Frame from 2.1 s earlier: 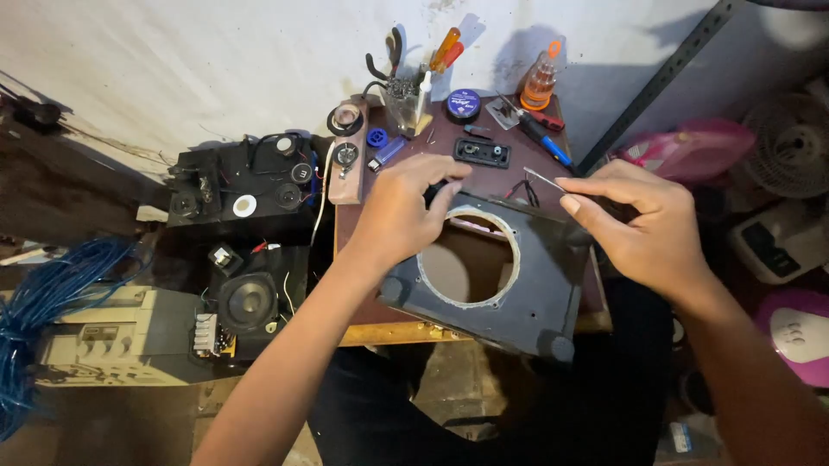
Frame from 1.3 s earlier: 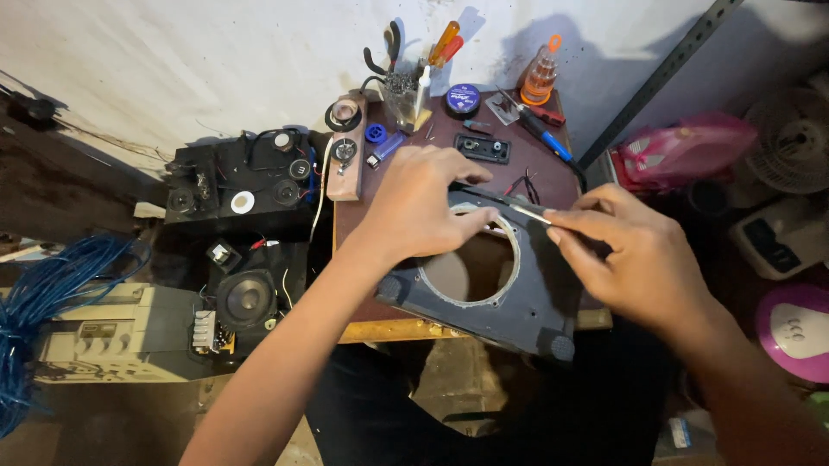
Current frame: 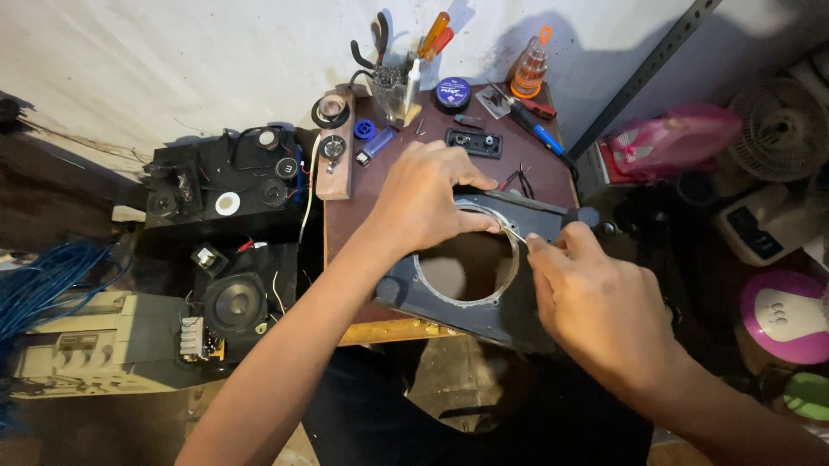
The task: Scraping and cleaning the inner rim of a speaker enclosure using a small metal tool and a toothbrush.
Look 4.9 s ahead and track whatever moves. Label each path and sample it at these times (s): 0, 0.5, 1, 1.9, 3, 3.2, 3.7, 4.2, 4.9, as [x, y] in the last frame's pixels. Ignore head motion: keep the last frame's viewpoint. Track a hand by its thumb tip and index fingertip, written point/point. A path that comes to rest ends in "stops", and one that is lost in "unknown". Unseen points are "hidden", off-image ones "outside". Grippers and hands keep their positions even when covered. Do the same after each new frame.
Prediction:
left hand: [499, 230]/[493, 186] [495, 226]/[495, 187] [492, 222]/[491, 186] [491, 224]/[491, 188] [483, 228]/[499, 159] [501, 236]/[494, 186] stops
right hand: [537, 264]/[535, 249] [527, 256]/[528, 235] [528, 251]/[528, 234] [530, 248]/[533, 242] [551, 257]/[540, 236] [552, 258]/[549, 239] [550, 264]/[550, 259] [530, 254]/[528, 229] [540, 258]/[535, 237]

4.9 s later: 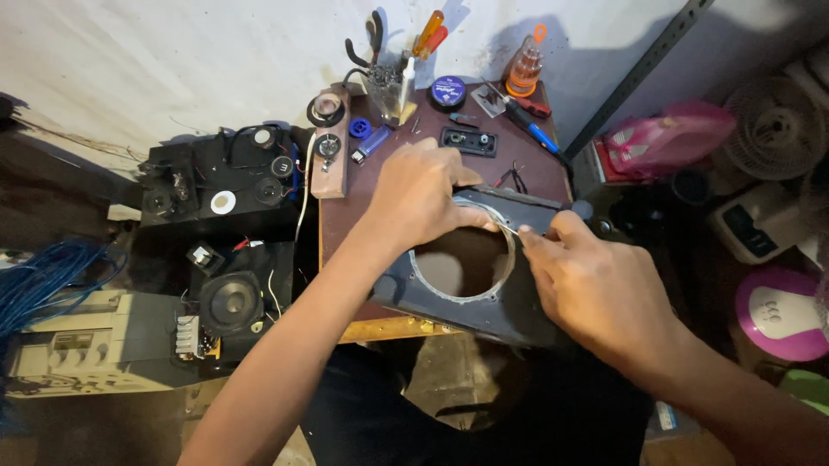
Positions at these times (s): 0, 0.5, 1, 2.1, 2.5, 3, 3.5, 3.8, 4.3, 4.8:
small red-handled screwdriver: [525, 238] [523, 235] [523, 237] [527, 237] [521, 235] [514, 225] [516, 226] [527, 234] [551, 233] [584, 195]
left hand: [494, 229]/[482, 182] [492, 226]/[478, 182] [497, 232]/[480, 182] [491, 225]/[480, 177] [496, 234]/[480, 181] [500, 230]/[486, 187] [500, 229]/[484, 188] [496, 224]/[482, 178] [487, 222]/[506, 147] [445, 266]/[406, 205]
right hand: [531, 255]/[526, 234] [535, 255]/[529, 240] [545, 269]/[526, 228] [549, 269]/[531, 228] [546, 271]/[526, 225] [541, 255]/[515, 217] [535, 255]/[516, 221] [556, 262]/[531, 224] [566, 255]/[549, 230] [588, 207]/[582, 197]

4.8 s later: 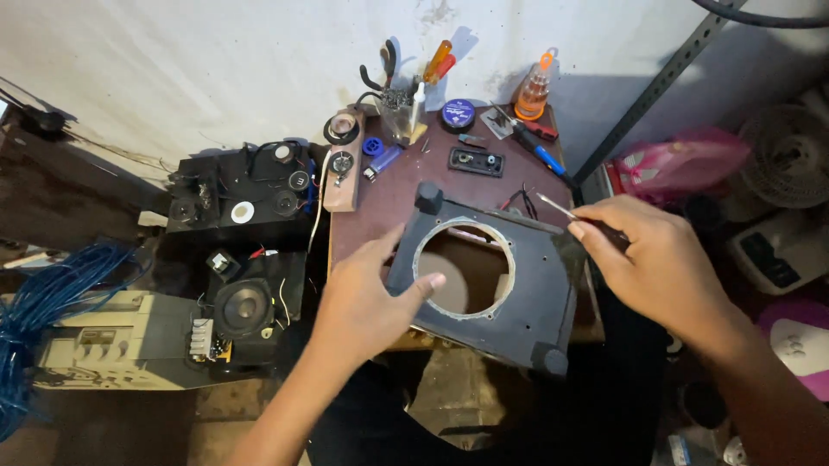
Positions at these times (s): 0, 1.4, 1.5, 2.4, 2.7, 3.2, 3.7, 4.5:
dark grey speaker enclosure: [482, 281] [474, 273] [469, 267] [477, 264] [406, 248] [361, 250] [444, 247] [461, 246]
small red-handled screwdriver: [575, 217] [590, 304] [574, 304] [575, 250] [596, 255] [499, 269] [591, 280] [549, 219]
pale pink cloth: hidden [561, 260] [561, 260] [561, 260] [561, 260] [483, 275] [499, 307] [499, 307]
left hand: [438, 280]/[405, 221] [427, 226]/[406, 189] [420, 225]/[403, 200] [419, 213]/[408, 202] [353, 208]/[348, 205] [293, 200]/[280, 208] [379, 198]/[369, 194] [450, 196]/[447, 170]
right hand: [579, 229]/[574, 219] [580, 317]/[576, 304] [557, 330]/[564, 318] [566, 261]/[569, 248] [572, 256]/[573, 250] [493, 279]/[490, 255] [570, 288]/[567, 281] [558, 232]/[545, 213]

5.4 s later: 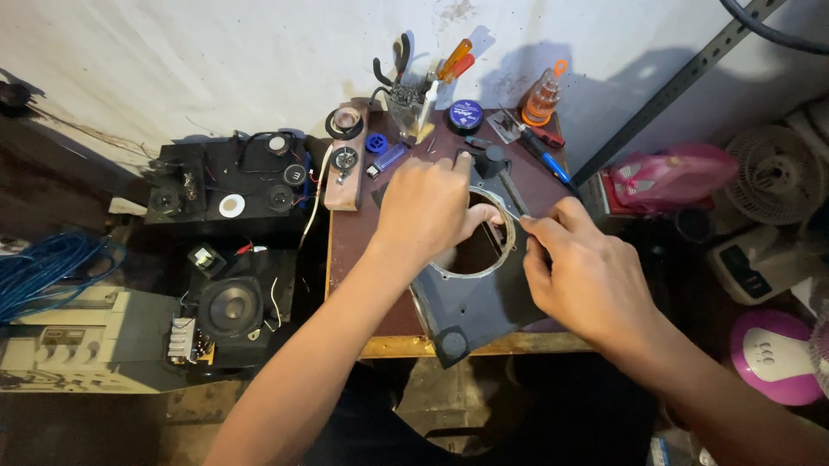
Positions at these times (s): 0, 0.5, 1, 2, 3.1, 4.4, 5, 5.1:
small red-handled screwdriver: [527, 224] [530, 225] [533, 224] [531, 221] [534, 220] [530, 212] [515, 204] [523, 207]
left hand: [499, 217]/[454, 181] [492, 217]/[469, 160] [495, 219]/[468, 156] [520, 263]/[474, 155] [534, 265]/[475, 151] [537, 265]/[478, 148] [526, 262]/[482, 152] [533, 271]/[480, 151]
right hand: [532, 247]/[527, 221] [540, 245]/[536, 236] [541, 241]/[538, 234] [538, 241]/[541, 235] [545, 244]/[537, 216] [542, 234]/[531, 208] [526, 221]/[514, 197] [536, 227]/[526, 203]

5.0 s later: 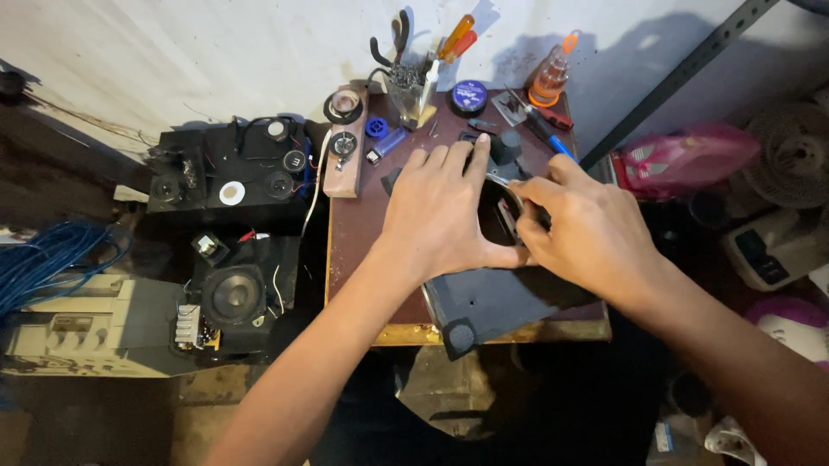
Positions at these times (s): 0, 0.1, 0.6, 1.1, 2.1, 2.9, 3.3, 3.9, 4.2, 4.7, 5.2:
dark grey speaker enclosure: [491, 249] [492, 248] [489, 247] [490, 249] [490, 246] [490, 248] [490, 248] [490, 248] [491, 245] [485, 238] [496, 229]
small red-handled screwdriver: [517, 192] [525, 195] [527, 194] [518, 190] [595, 218] [586, 271] [589, 263] [589, 246] [566, 236] [565, 255] [579, 222]
left hand: [528, 253]/[482, 138] [535, 262]/[481, 137] [535, 264]/[484, 135] [534, 266]/[490, 138] [479, 182]/[470, 183] [471, 178]/[462, 171] [374, 314]/[387, 328] [400, 280]/[396, 258] [416, 248]/[407, 232] [407, 232]/[411, 209] [409, 236]/[405, 217]
right hand: [528, 210]/[516, 185] [539, 216]/[528, 191] [546, 211]/[528, 189] [529, 204]/[515, 184] [600, 234]/[591, 210] [587, 276]/[580, 258] [595, 270]/[585, 254] [593, 261]/[579, 241] [572, 240]/[557, 233] [564, 261]/[546, 269] [580, 227]/[561, 240]

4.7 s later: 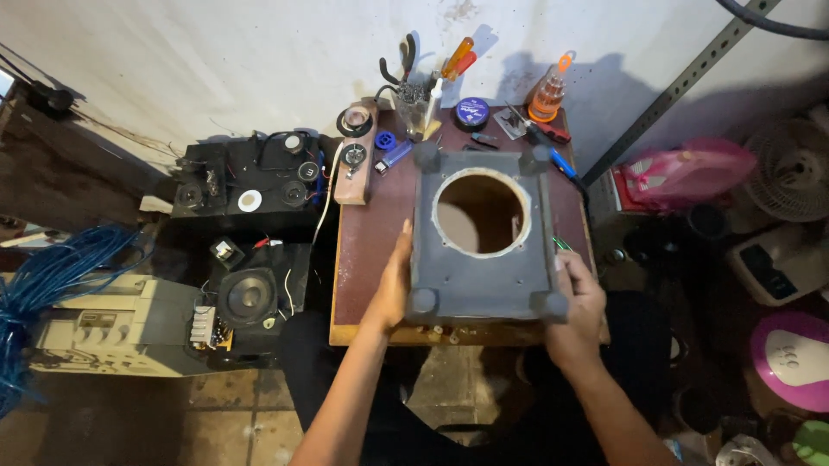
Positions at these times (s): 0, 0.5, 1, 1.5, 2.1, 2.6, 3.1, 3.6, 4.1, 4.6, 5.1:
small red-handled screwdriver: [560, 255] [571, 222] [560, 231] [569, 246] [531, 215] [518, 198] [518, 199] [515, 195] stops
left hand: [411, 229]/[415, 211] [412, 232]/[409, 218] [411, 231]/[408, 216] [389, 207]/[382, 188] [511, 250]/[493, 152] [518, 244]/[496, 152] [510, 241]/[497, 153] [511, 247]/[496, 151] stops
right hand: [558, 260]/[542, 268] [573, 227]/[555, 239] [560, 233]/[542, 242] [580, 260]/[563, 234] [536, 232]/[532, 218] [531, 221]/[526, 209] [529, 219]/[516, 203] [529, 215]/[516, 201] [527, 214]/[514, 198] [528, 211]/[515, 196] [531, 211]/[520, 191]

